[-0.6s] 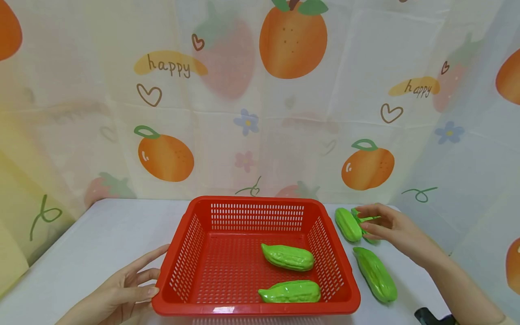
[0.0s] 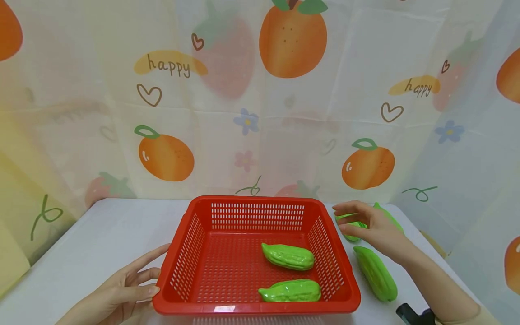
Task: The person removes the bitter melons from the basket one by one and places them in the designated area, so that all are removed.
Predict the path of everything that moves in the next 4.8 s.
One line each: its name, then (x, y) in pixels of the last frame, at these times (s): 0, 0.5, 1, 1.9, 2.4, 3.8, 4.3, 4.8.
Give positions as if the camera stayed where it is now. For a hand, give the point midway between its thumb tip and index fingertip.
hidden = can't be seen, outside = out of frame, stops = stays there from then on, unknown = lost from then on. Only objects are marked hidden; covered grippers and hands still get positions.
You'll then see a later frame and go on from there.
right hand: (330, 218) (315, 223) (300, 223) (282, 227) (276, 232) (277, 256) stops

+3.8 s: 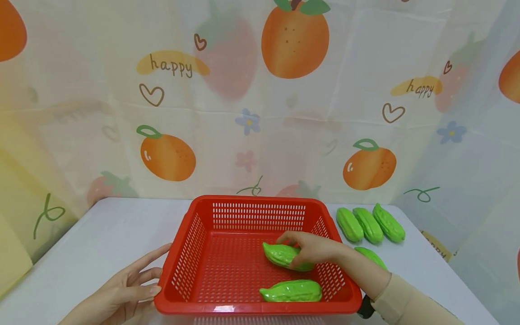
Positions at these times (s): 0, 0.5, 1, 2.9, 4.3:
green bitter melon: (289, 256) (289, 257) (287, 254) (291, 227) (326, 215)
right hand: (278, 256) (277, 256) (276, 253) (282, 221) (319, 207)

